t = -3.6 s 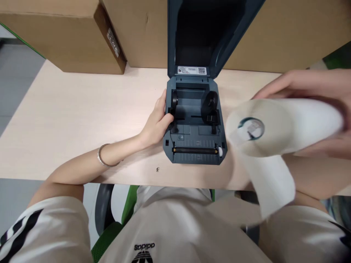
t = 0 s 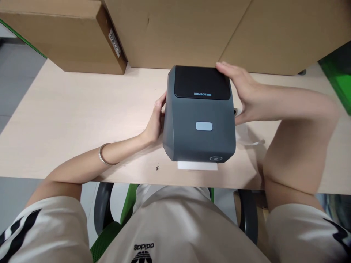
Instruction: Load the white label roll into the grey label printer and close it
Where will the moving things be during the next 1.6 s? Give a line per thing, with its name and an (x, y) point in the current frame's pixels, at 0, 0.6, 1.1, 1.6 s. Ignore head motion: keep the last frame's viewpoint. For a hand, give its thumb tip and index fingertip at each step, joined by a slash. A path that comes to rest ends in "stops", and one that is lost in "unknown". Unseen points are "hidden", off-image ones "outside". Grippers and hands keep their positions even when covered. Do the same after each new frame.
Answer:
grey label printer lid: (201, 113) (202, 114) (203, 112) (224, 21)
right hand: (221, 127)/(217, 62) (219, 130)/(209, 63) (223, 126)/(210, 61) (241, 48)/(222, 41)

